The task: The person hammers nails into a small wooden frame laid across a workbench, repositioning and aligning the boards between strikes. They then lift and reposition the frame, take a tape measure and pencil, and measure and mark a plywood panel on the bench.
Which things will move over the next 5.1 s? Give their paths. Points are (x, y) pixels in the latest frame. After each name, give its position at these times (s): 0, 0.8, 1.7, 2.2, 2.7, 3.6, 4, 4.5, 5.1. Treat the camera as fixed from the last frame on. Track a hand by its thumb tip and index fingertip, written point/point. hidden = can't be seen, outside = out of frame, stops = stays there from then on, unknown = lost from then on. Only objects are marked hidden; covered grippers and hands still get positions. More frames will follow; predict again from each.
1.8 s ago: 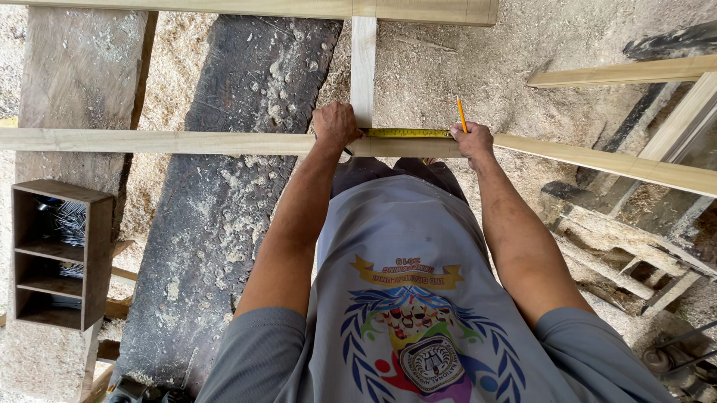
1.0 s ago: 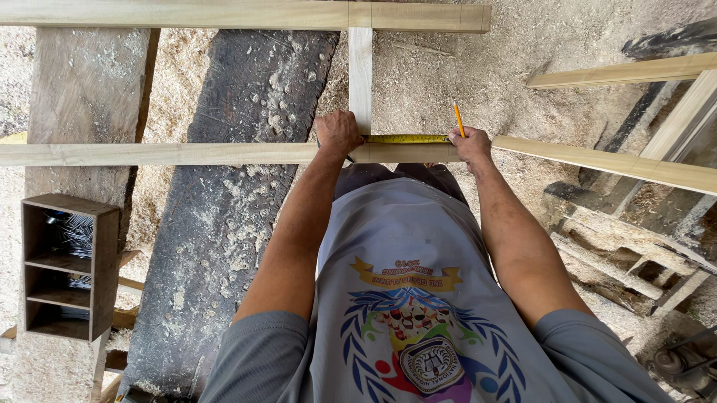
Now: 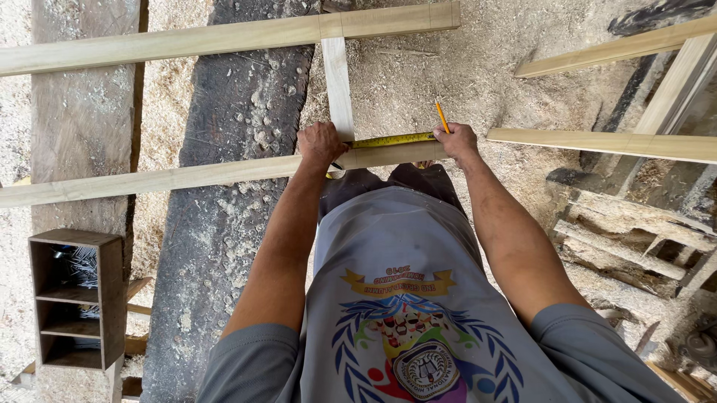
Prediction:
black and orange tape measure: (341, 146) (340, 145) (368, 178) (453, 276) (495, 365) outside outside outside outside
yellow pencil: (443, 118) (443, 118) (460, 179) (478, 277) (516, 398) outside outside outside outside
left hand: (359, 148)/(332, 136) (359, 149)/(333, 135) (410, 193)/(380, 177) (489, 275)/(480, 285) (521, 369)/(499, 373) outside outside outside outside
right hand: (420, 121)/(424, 118) (422, 122)/(426, 119) (454, 170)/(445, 171) (473, 270)/(466, 263) (524, 380)/(518, 369) outside outside outside outside

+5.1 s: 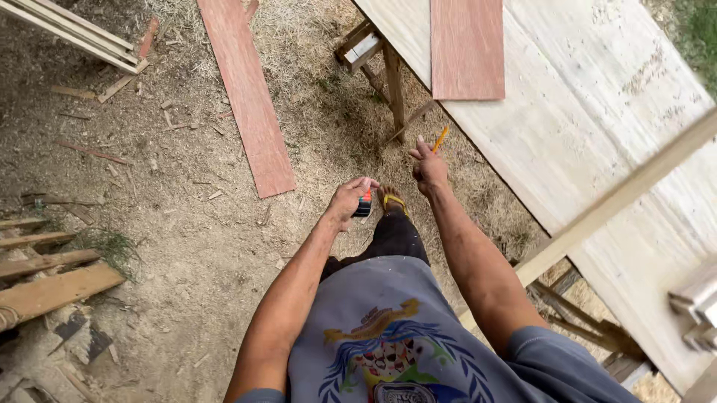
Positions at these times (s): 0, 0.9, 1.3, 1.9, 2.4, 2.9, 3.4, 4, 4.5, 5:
black and orange tape measure: (363, 204) (368, 169) (270, 288) outside outside outside outside outside outside outside
yellow pencil: (440, 139) (423, 75) (269, 191) outside outside outside outside outside outside outside
narrower reddish plywood panel: (467, 43) (390, 17) (190, 273) outside outside outside outside outside outside outside
left hand: (369, 174)/(379, 182) (355, 140)/(369, 150) (259, 280)/(253, 273) outside outside outside outside outside outside outside
right hand: (420, 130)/(420, 135) (388, 80)/(395, 87) (270, 216)/(262, 215) outside outside outside outside outside outside outside

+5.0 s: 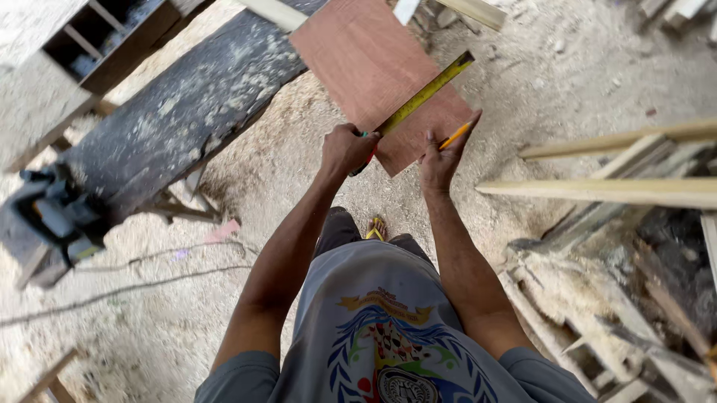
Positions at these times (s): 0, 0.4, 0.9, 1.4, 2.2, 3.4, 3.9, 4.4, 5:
black and orange tape measure: (363, 151) (434, 199) (462, 342) outside outside outside outside outside outside
yellow pencil: (455, 137) (515, 242) outside outside outside outside outside outside outside
narrower reddish plywood panel: (379, 81) (490, 167) (509, 355) outside outside outside outside stops
left hand: (377, 135)/(361, 145) (459, 191)/(441, 196) (489, 353)/(477, 356) outside outside outside outside outside outside
right hand: (429, 129)/(483, 107) (500, 225)/(552, 246) outside outside outside outside outside outside outside

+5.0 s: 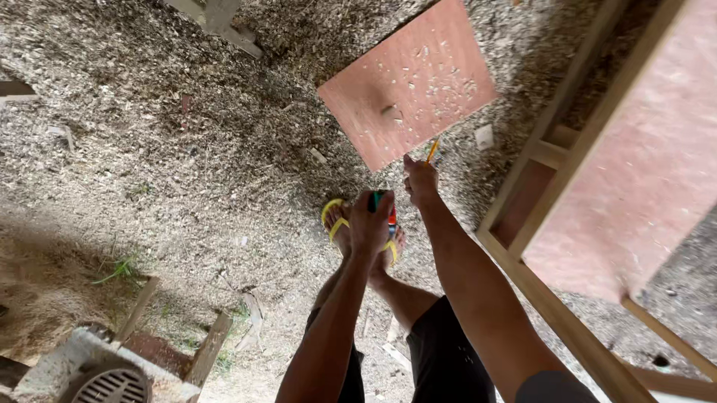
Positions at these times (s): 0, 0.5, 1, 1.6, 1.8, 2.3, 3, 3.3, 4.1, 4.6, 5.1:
black and orange tape measure: (383, 213) (360, 201) (266, 355) outside outside outside outside outside outside outside outside
yellow pencil: (431, 152) (411, 137) (303, 312) outside outside outside outside outside outside outside outside
wider reddish plywood panel: (407, 85) (398, 93) (255, 147) outside outside outside outside outside outside outside outside
left hand: (400, 174)/(389, 185) (370, 164)/(365, 176) (252, 310)/(263, 284) outside outside outside outside outside outside outside outside
right hand: (393, 121)/(395, 140) (379, 100)/(382, 110) (312, 292)/(272, 262) outside outside outside outside outside outside outside outside

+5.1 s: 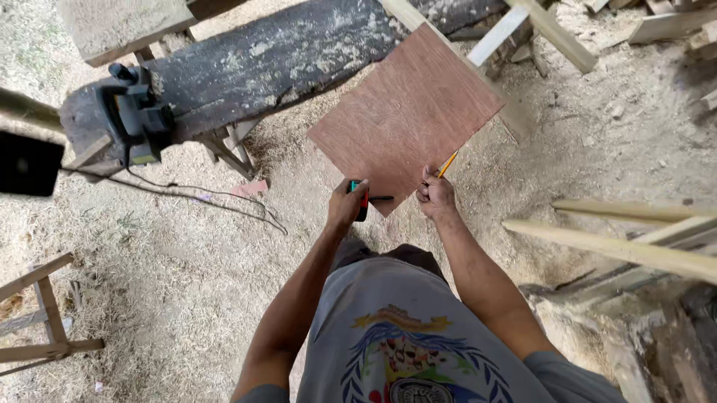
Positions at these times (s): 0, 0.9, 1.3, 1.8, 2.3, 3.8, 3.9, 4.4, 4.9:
black and orange tape measure: (358, 199) (328, 49) (318, 10) (363, 25) (379, 35) (365, 69) (363, 65) (356, 71) (355, 72)
yellow pencil: (447, 165) (397, 50) (419, 32) (400, 51) (391, 18) (439, 1) (443, 2) (443, 12) (401, 37)
wider reddish plywood panel: (406, 119) (378, 9) (380, 5) (361, 13) outside stops
left hand: (370, 176)/(365, 178) (344, 32)/(333, 40) outside/(320, 1) (382, 9)/(366, 19) (400, 21)/(382, 27) (374, 47)/(363, 54) (376, 46)/(364, 55) (372, 53)/(351, 61) (363, 61)/(348, 69)
right hand: (422, 157)/(426, 162) (372, 45)/(373, 54) (409, 30)/(421, 35) (391, 50)/(407, 53) (378, 35)/(379, 38) (421, 15)/(426, 17) (424, 14)/(428, 16) (428, 18)/(433, 19) (380, 35)/(382, 46)

